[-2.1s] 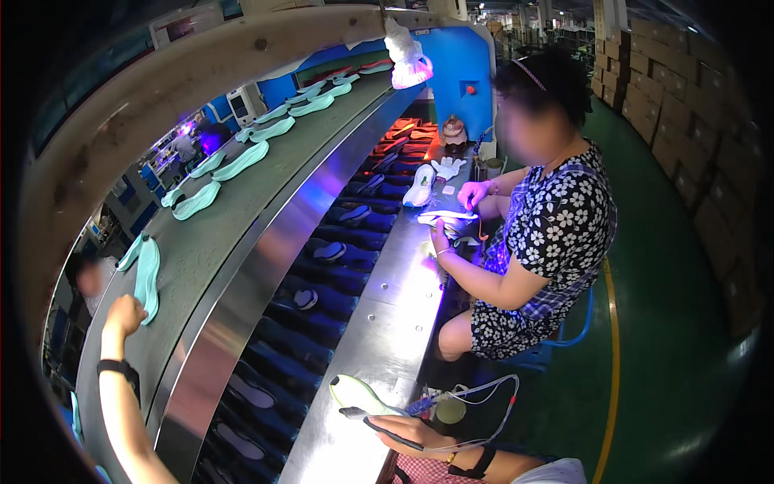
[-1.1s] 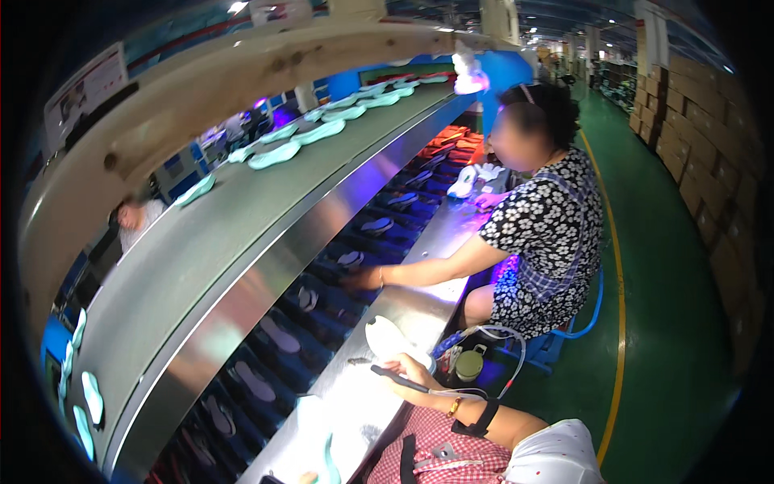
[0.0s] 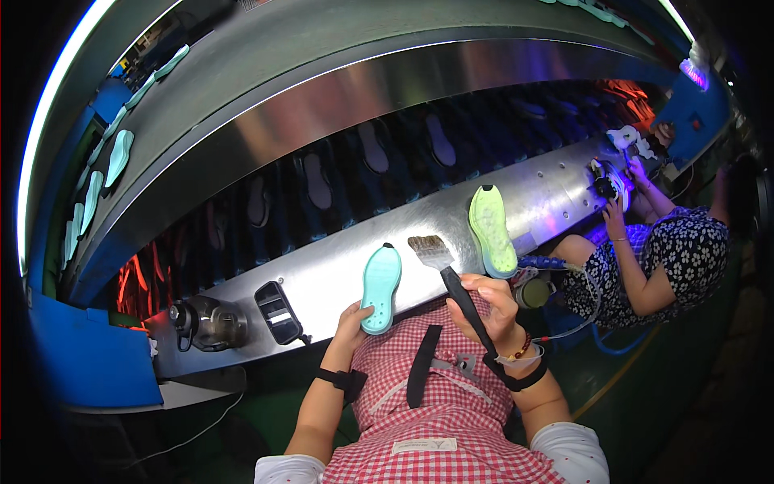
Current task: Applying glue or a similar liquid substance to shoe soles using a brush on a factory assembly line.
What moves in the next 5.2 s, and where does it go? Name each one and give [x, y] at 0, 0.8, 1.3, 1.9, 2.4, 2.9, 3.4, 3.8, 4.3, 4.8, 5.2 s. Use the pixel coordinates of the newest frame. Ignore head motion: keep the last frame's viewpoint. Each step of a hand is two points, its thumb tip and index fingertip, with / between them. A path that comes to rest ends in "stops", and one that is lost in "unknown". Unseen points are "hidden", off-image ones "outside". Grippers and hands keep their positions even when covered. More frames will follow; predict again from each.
black-handled glue brush: [457, 290] [464, 279] [418, 263] [394, 303] [416, 305] [427, 295] [441, 333] [439, 301] [425, 305] [459, 350] [452, 330]
turquoise shoe sole: [381, 288] [360, 288] [391, 297] [369, 288] [377, 300] [356, 291] [337, 288] [329, 284] [352, 246] [419, 284] [412, 301]
left hand: [372, 309]/[375, 301] [335, 282]/[378, 271] [332, 280]/[398, 260] [329, 285]/[367, 261] [320, 277]/[375, 249] [296, 283]/[354, 252] [275, 284]/[332, 248] [264, 286]/[323, 242] [315, 279]/[369, 242] [371, 281]/[403, 283] [371, 296]/[399, 298]
right hand: [453, 300]/[482, 286] [462, 297]/[462, 267] [417, 266]/[409, 256] [385, 305]/[379, 288] [402, 319]/[392, 304] [421, 306]/[413, 291] [432, 341]/[420, 325] [437, 316]/[428, 296] [429, 309]/[419, 297] [446, 364]/[432, 353] [456, 345]/[440, 336]

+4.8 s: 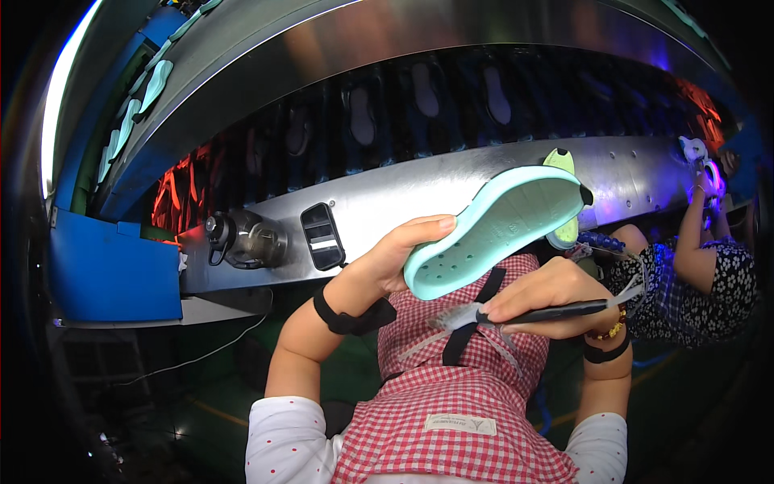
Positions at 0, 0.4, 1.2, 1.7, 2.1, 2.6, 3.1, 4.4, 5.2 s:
black-handled glue brush: [526, 315] [525, 291] [519, 260] [515, 299] [515, 261] [511, 295] [499, 281] [517, 307] [508, 255]
turquoise shoe sole: [496, 232] [483, 249] [437, 240] [424, 235] [417, 226] [400, 212] [433, 170] [487, 231] [476, 219]
left hand: [446, 218]/[476, 227] [443, 235]/[466, 243] [378, 195]/[463, 195] [353, 201]/[433, 181] [336, 200]/[422, 165] [309, 209]/[399, 161] [379, 200]/[438, 172] [454, 215]/[475, 214] [437, 207]/[463, 207]
right hand: [508, 327]/[500, 312] [523, 308]/[513, 295] [507, 270]/[502, 250] [500, 309]/[495, 292] [497, 278]/[490, 258] [502, 301]/[495, 283] [497, 285]/[491, 267] [512, 317]/[497, 309] [503, 265]/[487, 246]

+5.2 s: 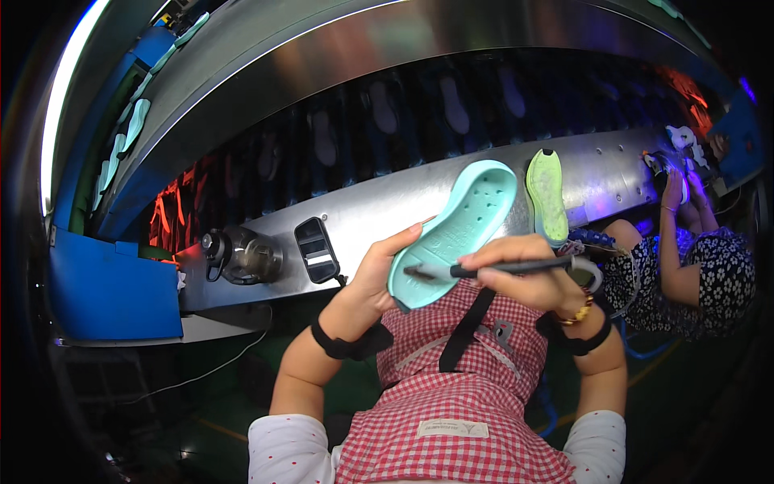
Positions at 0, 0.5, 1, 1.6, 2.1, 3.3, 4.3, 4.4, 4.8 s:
black-handled glue brush: [490, 269] [479, 255] [465, 255] [455, 224] [468, 270] [547, 222] [544, 218] stops
turquoise shoe sole: [455, 235] [436, 208] [425, 205] [427, 218] [421, 197] [156, 103] stops
turquoise shoe sole: hidden hidden hidden hidden outside outside outside outside [327, 74]
left hand: [419, 223]/[446, 219] [406, 211]/[435, 202] [396, 209]/[424, 199] [409, 216]/[428, 199] [375, 202]/[402, 188] outside outside outside [290, 132]/[309, 111]
right hand: [485, 278]/[468, 261] [468, 256]/[465, 242] [458, 253]/[456, 238] [441, 231]/[448, 202] [505, 265]/[477, 255] [544, 224]/[545, 212] [543, 223]/[542, 211] [547, 213]/[547, 204] [552, 219]/[550, 208]

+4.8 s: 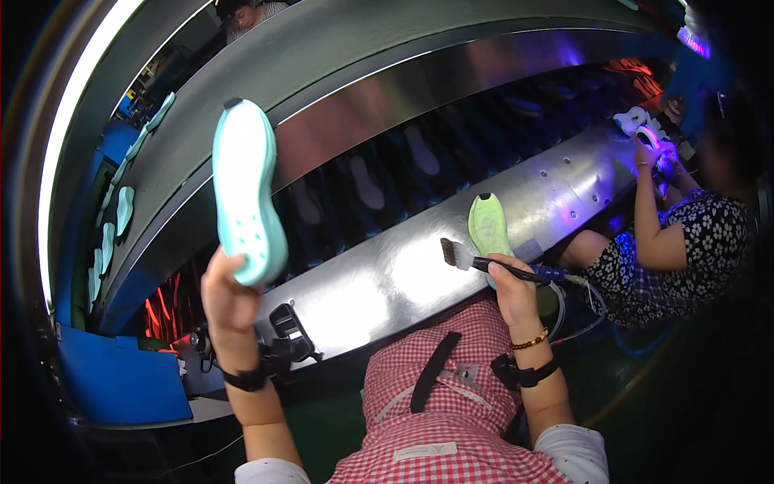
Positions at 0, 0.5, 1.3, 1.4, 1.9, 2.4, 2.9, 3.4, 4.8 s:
black-handled glue brush: [490, 265] [427, 305] [410, 326] [411, 362] [419, 353] [428, 340] [412, 334] [434, 378] [421, 346]
turquoise shoe sole: [247, 194] [400, 336] [391, 336] [378, 340] [350, 321] [324, 323] [335, 289] [405, 312] [356, 334]
left hand: [227, 256]/[241, 229] [345, 314]/[394, 299] [336, 313]/[375, 289] [332, 313]/[373, 296] [292, 321]/[333, 285] [261, 329]/[307, 289] [313, 327]/[350, 288] [358, 325]/[394, 314] [304, 315]/[364, 293]
right hand: [494, 269]/[491, 257] [425, 309]/[420, 298] [401, 338]/[392, 324] [401, 375]/[388, 365] [414, 365]/[404, 354] [426, 352]/[417, 337] [420, 336]/[410, 325] [432, 388]/[413, 377] [417, 355]/[408, 341]

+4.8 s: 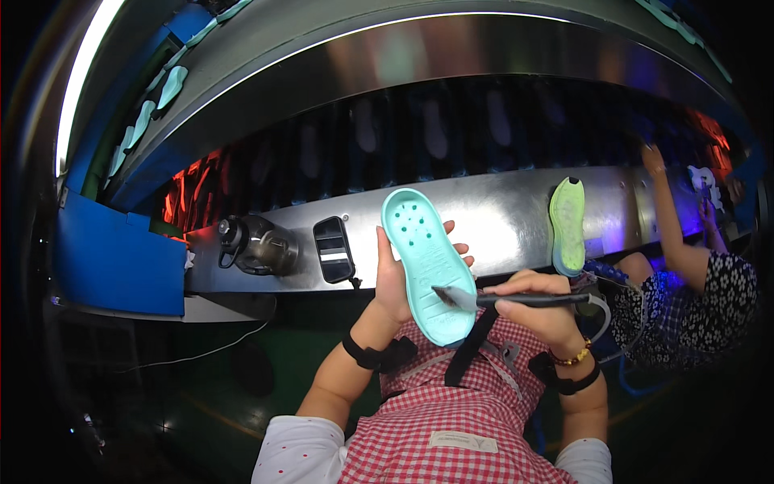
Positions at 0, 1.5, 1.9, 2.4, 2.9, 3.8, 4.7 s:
black-handled glue brush: [508, 299] [509, 292] [504, 300] [509, 292] [511, 318] [559, 320] [507, 280]
turquoise shoe sole: [429, 266] [428, 219] [451, 210] [454, 203] [493, 243] [468, 276] [453, 244]
left hand: [376, 228]/[455, 224] [367, 217]/[436, 196] [407, 232]/[440, 204] [410, 227]/[437, 193] [456, 234]/[487, 230] [456, 269]/[473, 265] [433, 243]/[454, 231]
right hand: [500, 308]/[495, 289] [514, 300]/[507, 282] [499, 308]/[496, 288] [505, 307]/[498, 288] [512, 328]/[503, 309] [539, 329]/[525, 314] [492, 269]/[489, 255]

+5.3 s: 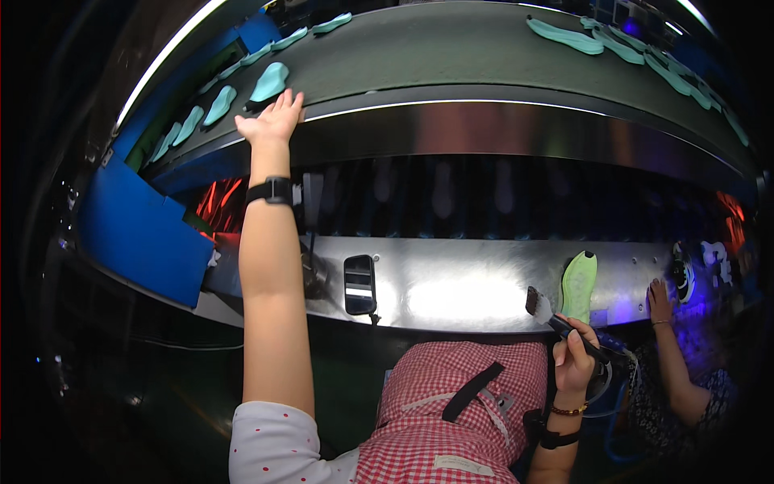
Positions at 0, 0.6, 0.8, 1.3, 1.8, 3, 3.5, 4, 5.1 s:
black-handled glue brush: [566, 329] [566, 323] [568, 317] [572, 317] [577, 320] [510, 325] [485, 348] [502, 376] [515, 366]
turquoise shoe sole: [565, 36] [565, 36] [565, 36] [571, 18] [541, 36] [474, 342] [460, 318] [466, 337] [451, 302]
left hand: [236, 117]/[275, 102] [505, 2]/outside [558, 35]/[541, 2] [573, 27]/[564, 2] [513, 26]/[490, 19] [445, 306]/[493, 318] [433, 297]/[472, 297] [436, 298]/[493, 303] [394, 289]/[466, 272]
right hand: [574, 335]/[570, 319] [566, 326]/[566, 312] [565, 317]/[564, 305] [578, 309]/[563, 303] [590, 315]/[573, 304] [509, 328]/[508, 319] [480, 352]/[481, 338] [491, 380]/[488, 365] [510, 375]/[507, 360]

